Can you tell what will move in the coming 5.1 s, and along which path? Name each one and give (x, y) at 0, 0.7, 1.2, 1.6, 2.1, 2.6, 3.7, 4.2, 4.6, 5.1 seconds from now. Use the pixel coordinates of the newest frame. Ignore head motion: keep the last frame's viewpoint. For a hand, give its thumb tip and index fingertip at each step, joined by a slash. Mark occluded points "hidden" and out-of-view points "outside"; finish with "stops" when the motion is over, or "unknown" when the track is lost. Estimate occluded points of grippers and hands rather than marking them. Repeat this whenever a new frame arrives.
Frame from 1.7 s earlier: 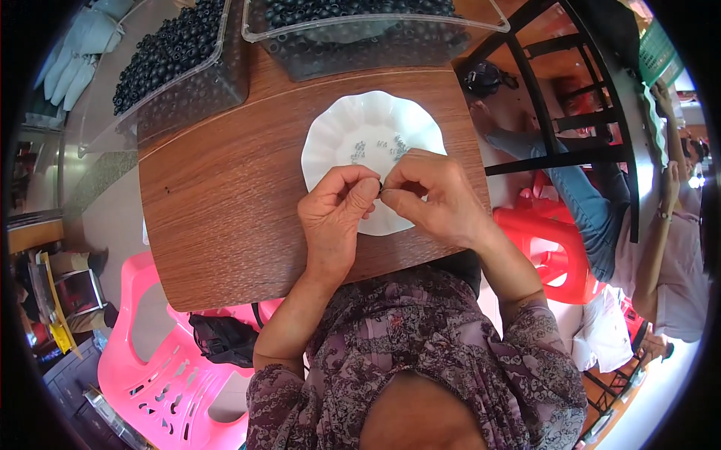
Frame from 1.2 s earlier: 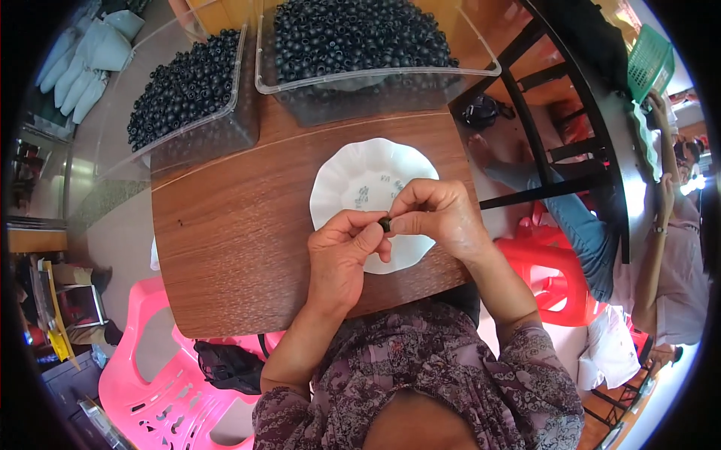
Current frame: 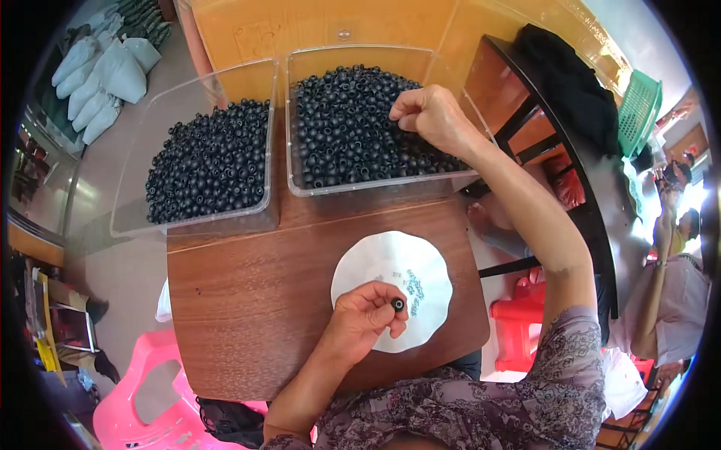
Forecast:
black plastic bead: (398, 304) (394, 305) (391, 301) (378, 288) (363, 273) (384, 294) (390, 311) (402, 317) (407, 319) (409, 317)
black plastic bead: hidden hidden (383, 134) (394, 137) (412, 304) stops
small black plastic ring: hidden hidden hidden hidden (377, 276) (398, 297) (416, 312) (414, 317) (415, 317) hidden
right hand: (406, 119)/(399, 114) (380, 155)/(379, 149) (391, 127)/(383, 130) (403, 127)/(398, 135) (384, 275)/(376, 273) (407, 297)/(401, 289) (417, 315)/(414, 305) (417, 322)/(418, 310) (418, 322)/(417, 315) (421, 322)/(418, 309)

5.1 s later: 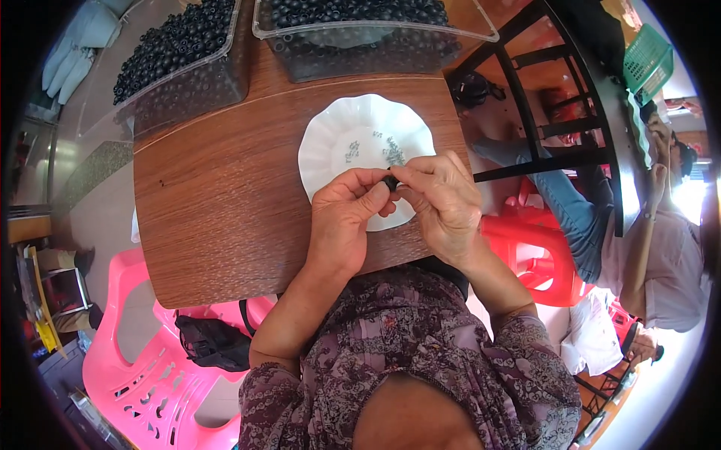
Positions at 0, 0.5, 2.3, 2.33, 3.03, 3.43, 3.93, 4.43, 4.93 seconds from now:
black plastic bead: (390, 182) (398, 185) (396, 177) (386, 169) (159, 37) hidden hidden hidden hidden
black plastic bead: (393, 171) (393, 171) (393, 171) (393, 171) (393, 171) (393, 171) (384, 171) (373, 171) (390, 186)
left hand: (385, 184)/(389, 174) (393, 187)/(396, 177) (386, 176)/(392, 176) (387, 178)/(392, 178) (164, 37)/(156, 26) (348, 144)/(352, 134) (387, 177)/(390, 164) (368, 171)/(373, 162) (380, 187)/(388, 173)
right hand: (404, 191)/(400, 168) (417, 185)/(413, 170) (396, 184)/(401, 164) (393, 185)/(399, 165) (381, 144)/(379, 138) (378, 138)/(376, 130) (411, 118)/(411, 112) (411, 162)/(407, 154) (414, 180)/(413, 167)

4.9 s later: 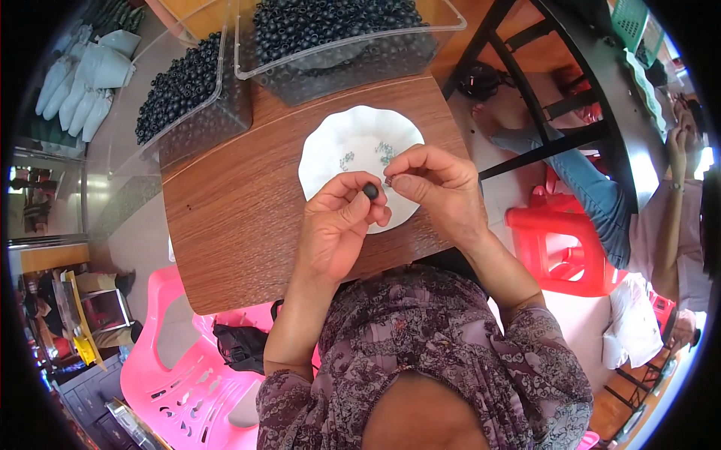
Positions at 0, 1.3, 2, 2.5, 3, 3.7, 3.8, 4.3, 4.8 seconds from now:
black plastic bead: (371, 191) (424, 243) (411, 193) (402, 163) (372, 168) (365, 158) (364, 160) (354, 148) (369, 167)
small black plastic ring: hidden hidden hidden hidden hidden hidden hidden (378, 101) (379, 162)
left hand: (362, 194)/(371, 180) (413, 238)/(414, 220) (402, 174)/(408, 165) (395, 167)/(403, 160) (368, 172)/(377, 162) (363, 164)/(369, 154) (363, 165)/(369, 155) (348, 152)/(357, 142) (369, 173)/(371, 159)
right hand: (396, 182)/(392, 170) (438, 242)/(443, 235) (442, 189)/(430, 167) (450, 57)/(445, 44) outside (370, 2)/outside outside (382, 96)/(381, 96) (387, 162)/(379, 153)

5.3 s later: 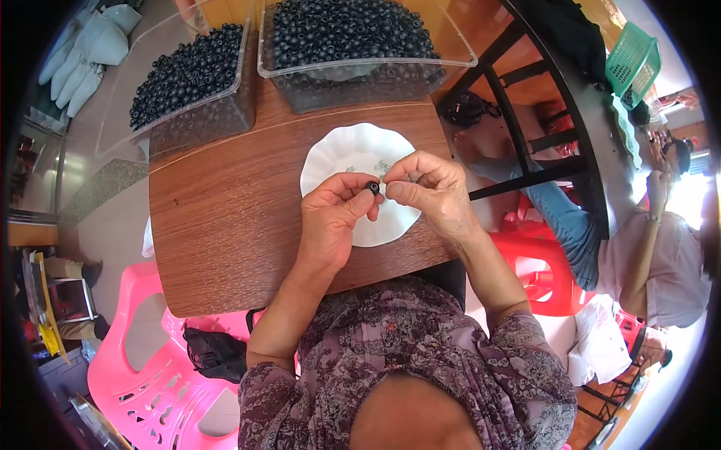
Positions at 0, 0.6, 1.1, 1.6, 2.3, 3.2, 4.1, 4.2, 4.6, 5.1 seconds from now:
black plastic bead: (373, 188) (376, 191) (376, 194) (381, 212) (386, 231) (384, 208) (389, 205) (391, 206) (384, 202) (386, 202)
small black plastic ring: (390, 179) (394, 180) (392, 180) (397, 205) (396, 229) hidden hidden hidden hidden hidden
left hand: (371, 193)/(374, 180) (375, 198)/(375, 185) (377, 200)/(375, 186) (381, 217)/(380, 202) (386, 235)/(384, 219) (382, 211)/(382, 200) (383, 204)/(387, 199) (382, 202)/(384, 197) (373, 199)/(378, 192) (367, 202)/(380, 199)
right hand: (392, 190)/(386, 179) (399, 180)/(393, 173) (398, 186)/(392, 174) (402, 210)/(399, 197) (400, 237)/(397, 226) (392, 222)/(390, 202) (387, 217)/(388, 196) (385, 217)/(387, 195) (384, 210)/(383, 190) (385, 208)/(390, 190)

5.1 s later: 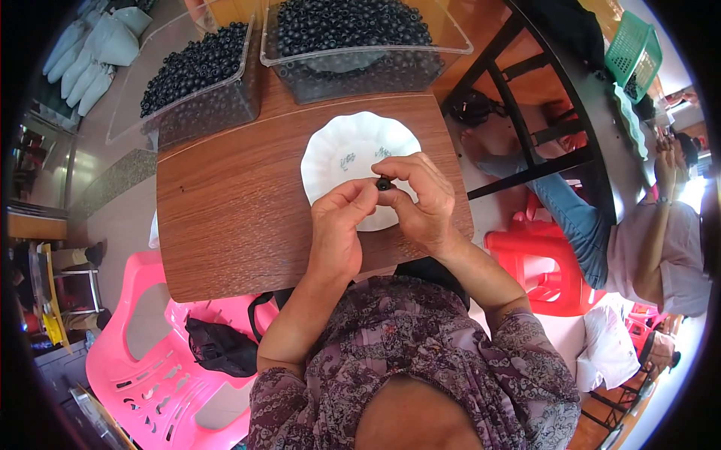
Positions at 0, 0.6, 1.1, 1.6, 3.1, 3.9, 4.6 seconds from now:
left hand: (364, 184)/(377, 182) (360, 184)/(369, 188) (261, 127)/(258, 130) (147, 152)/(130, 132) (293, 194)/(294, 193) (278, 267)/(274, 262) (297, 269)/(293, 261)
right hand: (382, 191)/(385, 170) (370, 192)/(372, 180) (382, 201)/(391, 145) (464, 222)/(464, 207) (440, 260)/(431, 260) (456, 241)/(452, 239) (390, 187)/(382, 182)

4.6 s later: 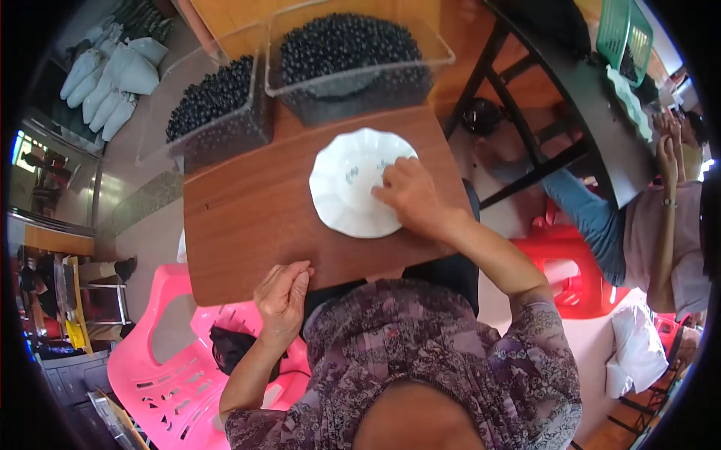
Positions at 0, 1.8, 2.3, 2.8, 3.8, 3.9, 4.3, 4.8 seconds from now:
black plastic bead: hidden (315, 144) (331, 181) (319, 179) stops
left hand: (307, 273)/(304, 265) (307, 148)/(316, 133) (330, 185)/(334, 174) (316, 181)/(321, 173) stops
right hand: (393, 198)/(385, 194) (383, 163)/(383, 153) (405, 177)/(401, 169) (375, 175)/(367, 166) (380, 170)/(368, 163) (373, 174)/(360, 168) (367, 177)/(359, 173) (366, 181)/(355, 173)

